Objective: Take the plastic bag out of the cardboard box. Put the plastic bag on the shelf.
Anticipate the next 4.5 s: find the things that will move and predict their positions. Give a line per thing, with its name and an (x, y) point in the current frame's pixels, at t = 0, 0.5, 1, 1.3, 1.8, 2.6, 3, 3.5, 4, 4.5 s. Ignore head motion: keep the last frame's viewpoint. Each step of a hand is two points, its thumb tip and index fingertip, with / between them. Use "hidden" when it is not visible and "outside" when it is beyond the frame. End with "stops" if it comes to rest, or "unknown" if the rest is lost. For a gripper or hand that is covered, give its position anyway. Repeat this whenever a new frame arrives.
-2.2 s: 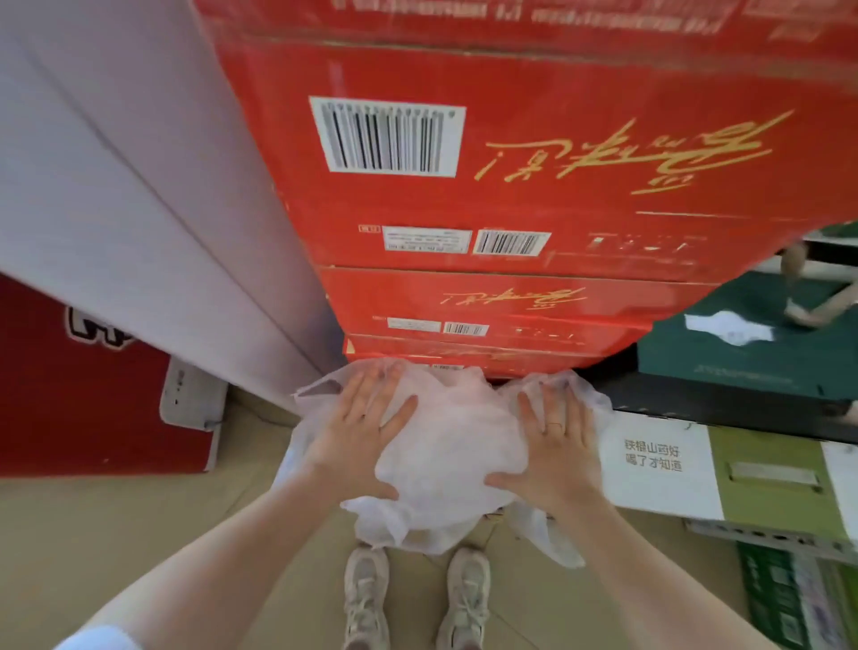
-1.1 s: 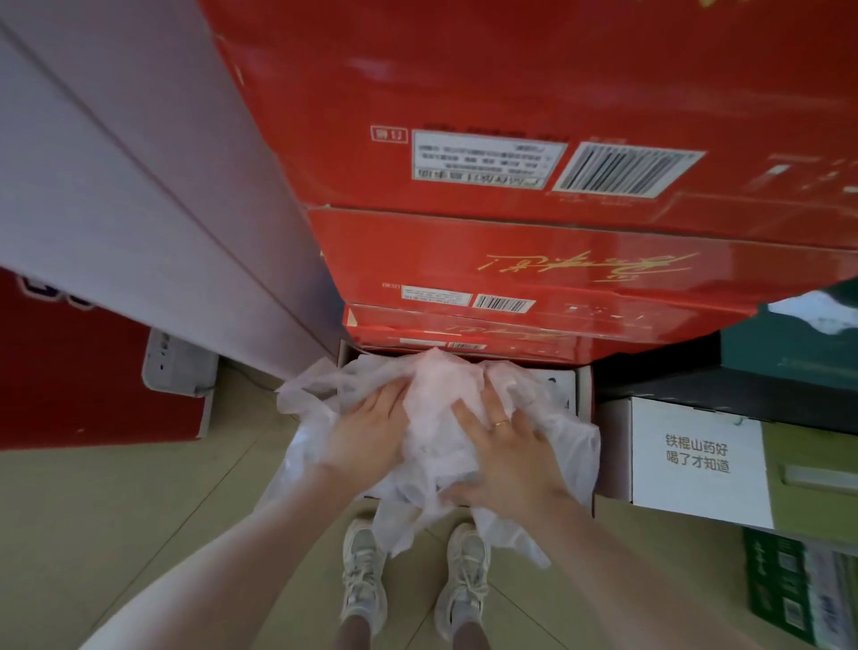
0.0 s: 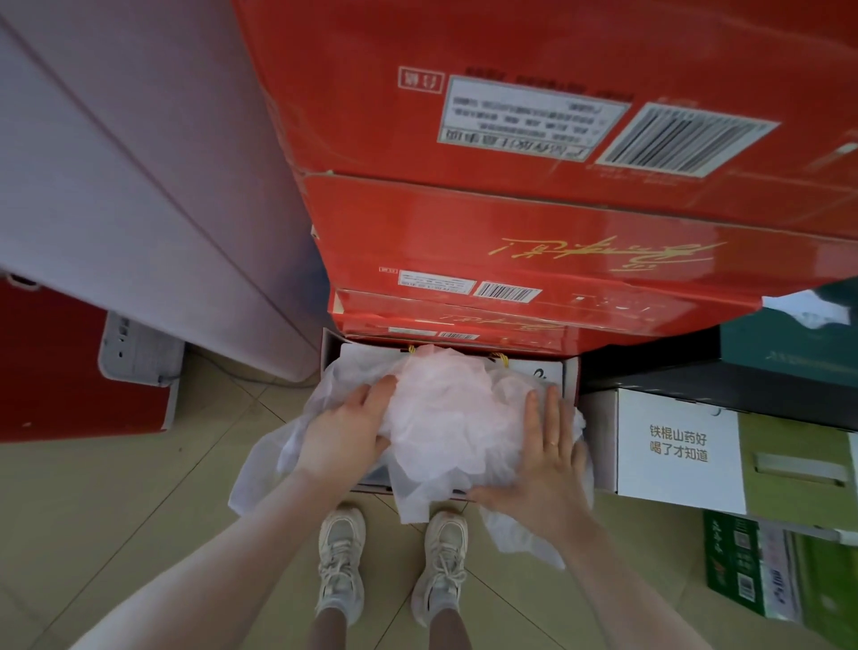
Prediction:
translucent white plastic bag: (395, 429) (376, 430) (337, 444) (399, 439) (330, 437) (381, 476) outside outside outside outside
translucent white plastic bag: (523, 456) (508, 461) (586, 521) outside (470, 517) (557, 616) outside outside outside outside
left hand: (379, 433)/(384, 377) (363, 418)/(362, 388) (295, 432)/(293, 440) (363, 448)/(363, 376) (322, 439)/(324, 400) (369, 476)/(378, 436) outside outside outside outside
right hand: (465, 489)/(543, 387) (477, 431)/(476, 393) (586, 451)/(586, 446) (750, 593)/(761, 617) (426, 483)/(448, 419) (567, 548)/(586, 491) outside outside unknown

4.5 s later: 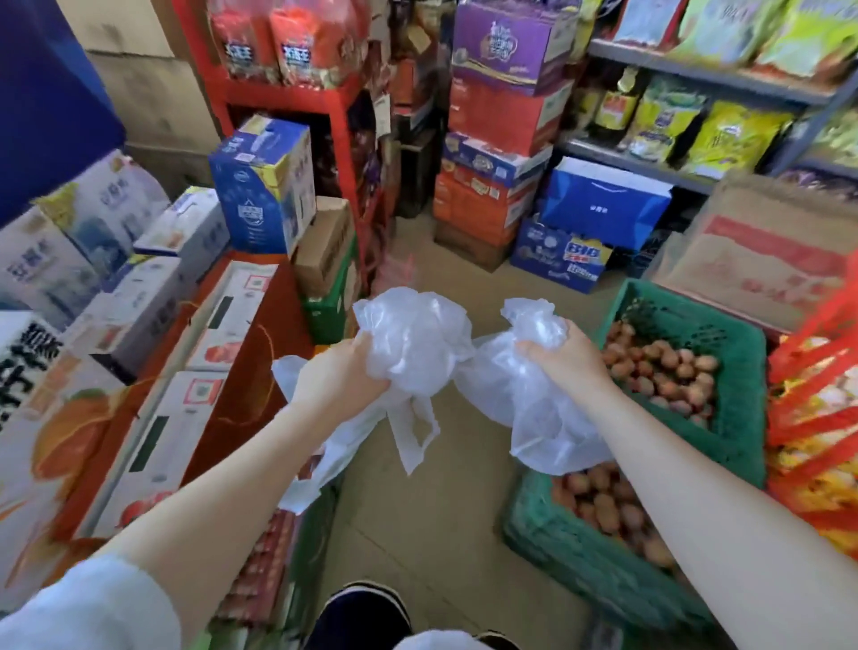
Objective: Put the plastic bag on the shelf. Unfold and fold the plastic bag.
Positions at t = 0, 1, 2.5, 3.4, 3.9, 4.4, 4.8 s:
translucent white plastic bag: (395, 355) (457, 73) outside (504, 5) outside stops
translucent white plastic bag: (534, 391) (524, 63) outside outside outside outside outside
left hand: (386, 371)/(370, 339) (447, 72)/(446, 66) outside (505, 20)/(515, 12) outside outside outside
right hand: (515, 336)/(546, 319) (518, 33)/(533, 29) outside outside outside outside outside

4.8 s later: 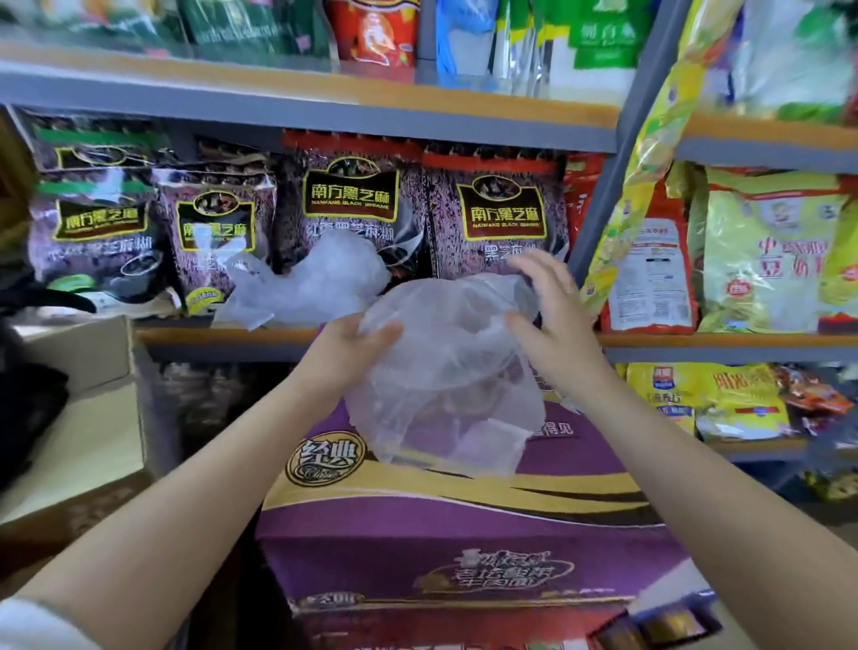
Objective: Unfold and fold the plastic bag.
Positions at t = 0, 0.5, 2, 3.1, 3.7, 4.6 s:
translucent white plastic bag: (449, 369) (460, 358) (481, 405) (501, 352) (515, 392) (438, 404)
left hand: (401, 320)/(403, 332) (383, 331)/(384, 348) (457, 299)/(437, 267) (401, 253)/(416, 254) (453, 238)/(453, 233) (347, 250)/(357, 282)
right hand: (499, 310)/(499, 268) (454, 332)/(465, 353) (509, 261)/(488, 255) (554, 263)/(544, 255) (521, 235)/(514, 255) (531, 325)/(524, 340)

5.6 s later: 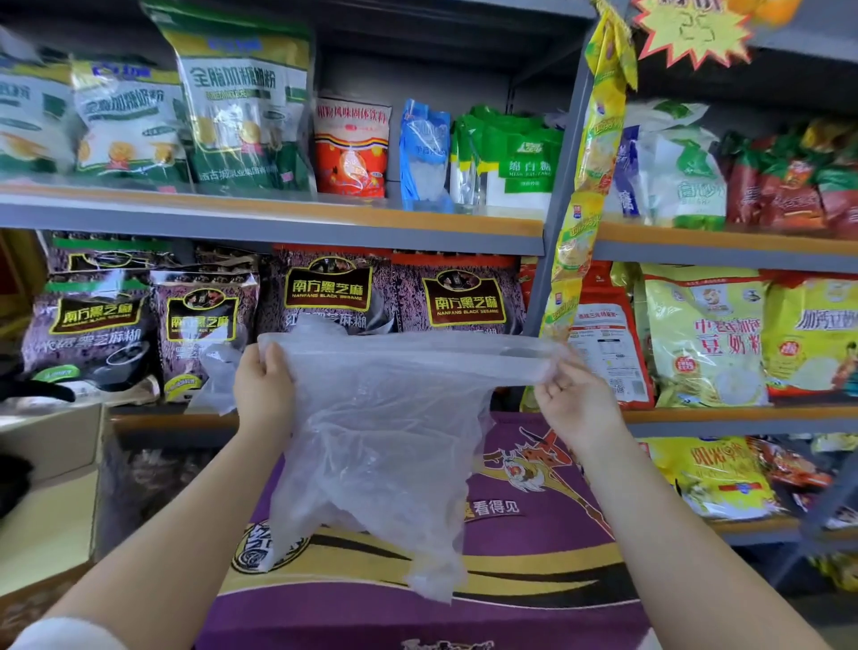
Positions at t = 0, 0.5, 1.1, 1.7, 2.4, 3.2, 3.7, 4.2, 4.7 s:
translucent white plastic bag: (389, 436) (416, 456) (389, 445) (393, 445) (415, 451) (421, 446) (391, 452) (361, 453) (374, 458)
left hand: (270, 345)/(277, 369) (307, 334)/(312, 347) (312, 375)/(289, 369) (286, 466)/(311, 451) (363, 473)/(387, 449) (339, 463)/(367, 437) (277, 495)/(333, 453) (428, 486)/(444, 448) (404, 492)/(434, 472)

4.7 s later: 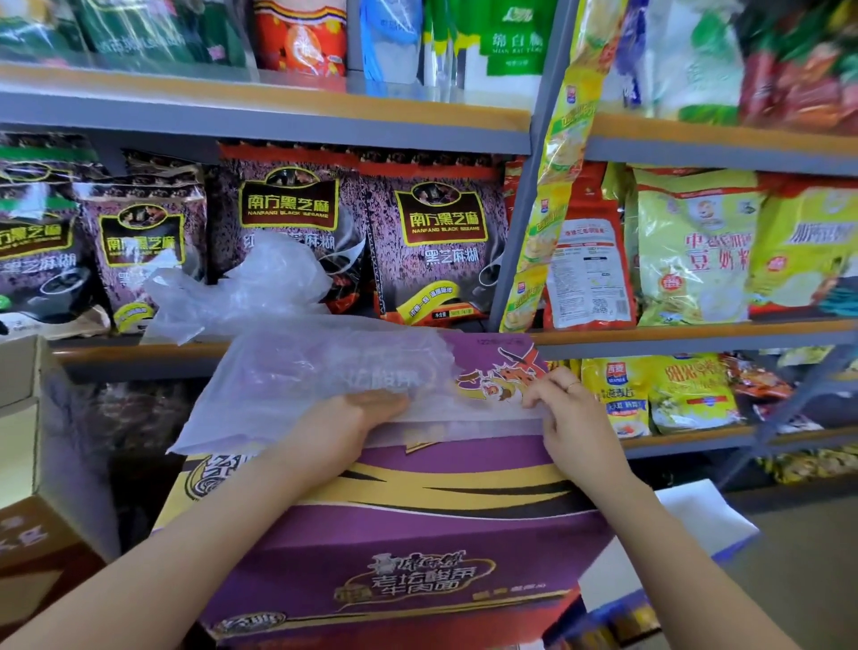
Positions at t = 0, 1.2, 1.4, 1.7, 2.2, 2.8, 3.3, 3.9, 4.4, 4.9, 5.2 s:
translucent white plastic bag: (342, 382) (344, 395) (347, 399) (333, 380) (365, 417) (349, 493) (354, 499) (367, 493) (380, 493) (371, 490) (369, 503)
left hand: (375, 414)/(406, 393) (269, 304)/(249, 298) (281, 304)/(270, 329) (269, 265)/(264, 269) (278, 312)/(289, 304) (300, 354)/(306, 357) (349, 373)/(327, 380) (405, 374)/(377, 386) (414, 365)/(395, 385) (499, 334)/(499, 350) (478, 351)/(477, 364)
right hand: (549, 414)/(525, 407) (332, 335)/(335, 321) (340, 325)/(339, 319) (340, 277)/(342, 267) (348, 332)/(351, 325) (376, 365)/(366, 355) (492, 394)/(521, 392) (532, 335)/(536, 341) (521, 392)/(544, 328) (522, 358)/(525, 329) (513, 376)/(524, 367)

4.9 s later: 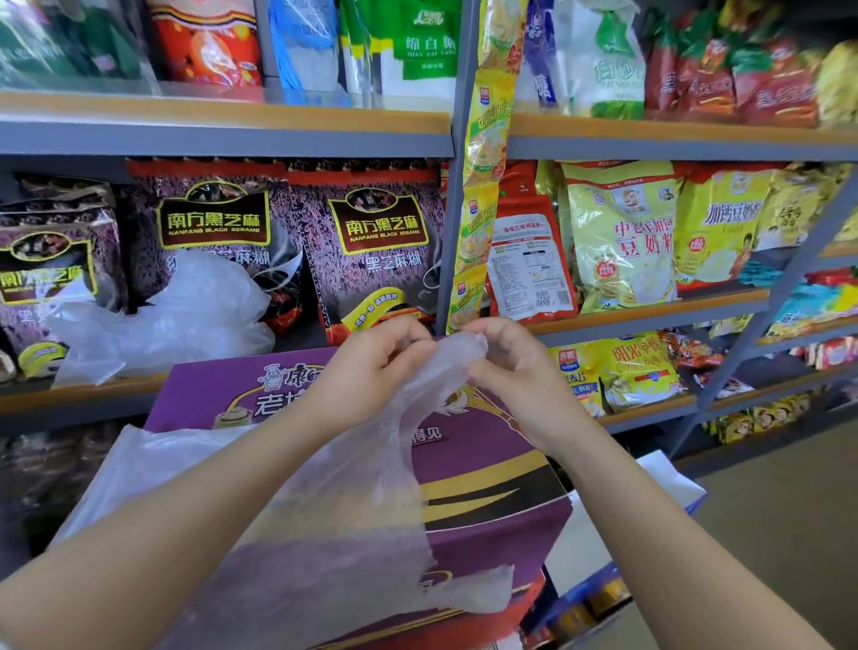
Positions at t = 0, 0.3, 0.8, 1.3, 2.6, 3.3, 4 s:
translucent white plastic bag: (308, 523) (307, 537) (325, 523) (331, 517) (341, 492) (352, 486) (345, 468)
left hand: (432, 342)/(431, 359) (414, 361)/(412, 376) (416, 389)/(428, 414) (379, 396)/(351, 420) (451, 342)/(420, 352) (346, 361)/(332, 371) (263, 353)/(252, 335)
right hand: (457, 364)/(457, 335) (449, 384)/(456, 374) (472, 334)/(477, 353) (479, 381)/(484, 330) (462, 332)/(468, 320) (511, 333)/(509, 333) (345, 366)/(365, 333)

